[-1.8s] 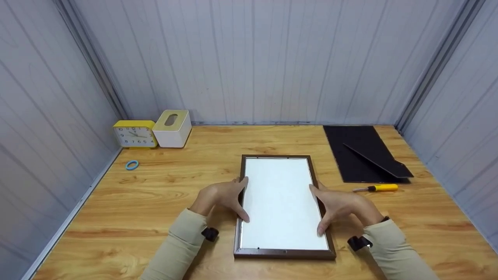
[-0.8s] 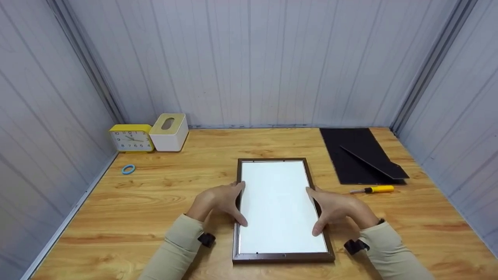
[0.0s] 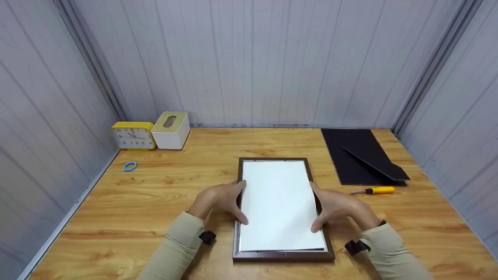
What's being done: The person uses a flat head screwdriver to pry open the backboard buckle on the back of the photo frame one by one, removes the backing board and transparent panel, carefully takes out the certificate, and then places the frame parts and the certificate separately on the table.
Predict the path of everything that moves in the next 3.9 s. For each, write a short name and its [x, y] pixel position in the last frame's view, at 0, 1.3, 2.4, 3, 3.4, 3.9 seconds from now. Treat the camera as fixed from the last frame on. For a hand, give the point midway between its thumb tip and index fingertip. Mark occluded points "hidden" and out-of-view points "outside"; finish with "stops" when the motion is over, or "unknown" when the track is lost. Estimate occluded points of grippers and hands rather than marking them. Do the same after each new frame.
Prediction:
white certificate with red border: [279, 204] [280, 203] [293, 178] [303, 149] [302, 134] [302, 157]
right hand: [306, 202] [298, 187] [323, 160] [358, 140] [330, 150] [319, 160]

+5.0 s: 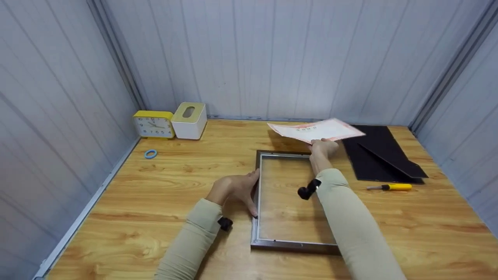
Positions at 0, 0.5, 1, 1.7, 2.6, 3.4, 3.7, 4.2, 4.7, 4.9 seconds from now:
white certificate with red border: [315, 131] [297, 135] [299, 136] stops
right hand: [313, 140] [297, 140] [291, 142] [299, 143] [293, 148] [293, 148] [292, 149] [294, 146] [318, 156] [327, 178]

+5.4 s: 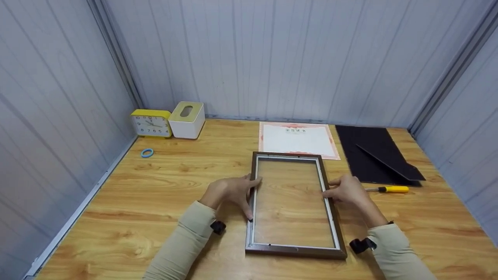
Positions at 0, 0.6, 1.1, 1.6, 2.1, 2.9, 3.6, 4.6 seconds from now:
transparent panel: [291, 202] [293, 199] [293, 198] [292, 199] [290, 198] [289, 199] [287, 197] [254, 160]
left hand: [256, 196] [256, 195] [256, 195] [255, 191] [256, 188] [257, 173] [257, 176] [223, 154]
right hand: [322, 188] [329, 179] [322, 184] [321, 189] [320, 189] [320, 190] [320, 189] [324, 190]

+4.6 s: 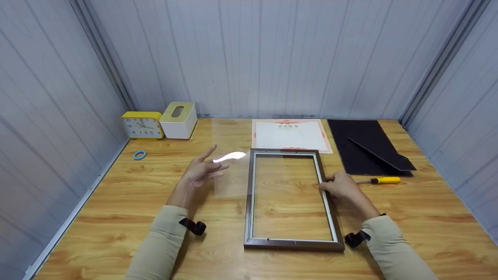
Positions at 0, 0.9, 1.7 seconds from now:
transparent panel: [246, 158] [217, 146] [219, 149]
left hand: [215, 153] [187, 141] [206, 148]

